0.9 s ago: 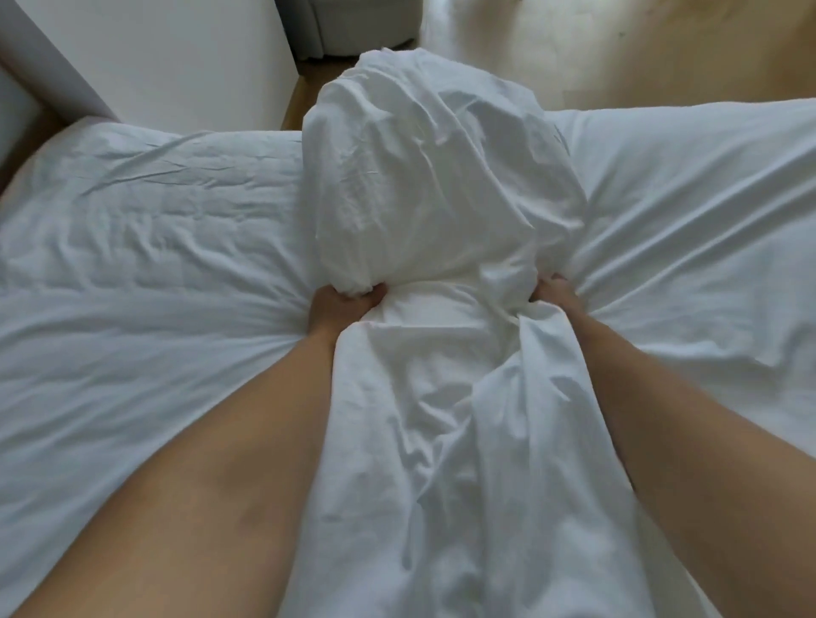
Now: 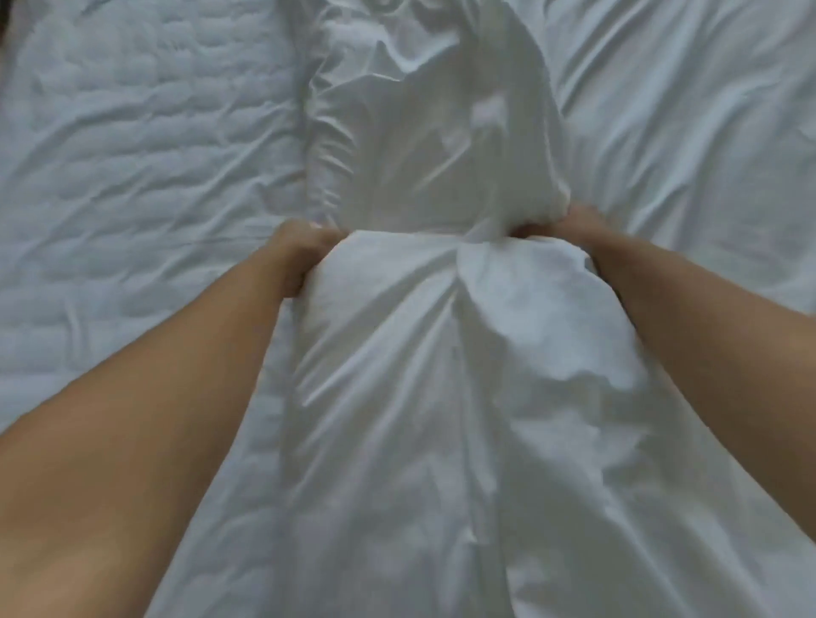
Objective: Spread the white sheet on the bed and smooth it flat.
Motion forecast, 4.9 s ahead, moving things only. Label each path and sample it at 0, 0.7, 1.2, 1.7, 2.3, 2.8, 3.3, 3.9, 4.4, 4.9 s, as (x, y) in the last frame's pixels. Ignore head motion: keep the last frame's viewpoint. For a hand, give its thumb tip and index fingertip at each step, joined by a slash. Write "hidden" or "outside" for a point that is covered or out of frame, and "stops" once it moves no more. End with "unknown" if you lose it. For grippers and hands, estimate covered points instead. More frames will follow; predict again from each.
white bed sheet: (472, 274) (588, 534) outside outside outside outside outside outside outside outside
left hand: (371, 238)/(351, 244) outside outside outside outside outside outside outside outside outside
right hand: (512, 234)/(531, 219) outside outside outside outside outside outside outside outside outside

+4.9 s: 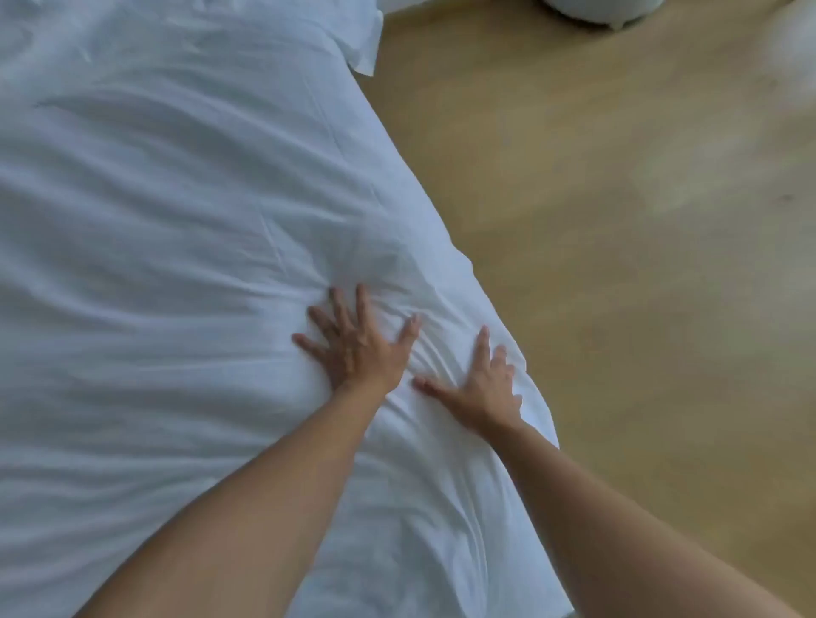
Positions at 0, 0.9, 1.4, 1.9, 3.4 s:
white bed sheet: (210, 293) (179, 75) (168, 42) (187, 8) (223, 44)
left hand: (421, 324)/(361, 290) (358, 108)/(309, 138) outside outside (309, 15)/(249, 12)
right hand: (408, 382)/(485, 327) (380, 104)/(372, 86) outside outside (323, 20)/outside

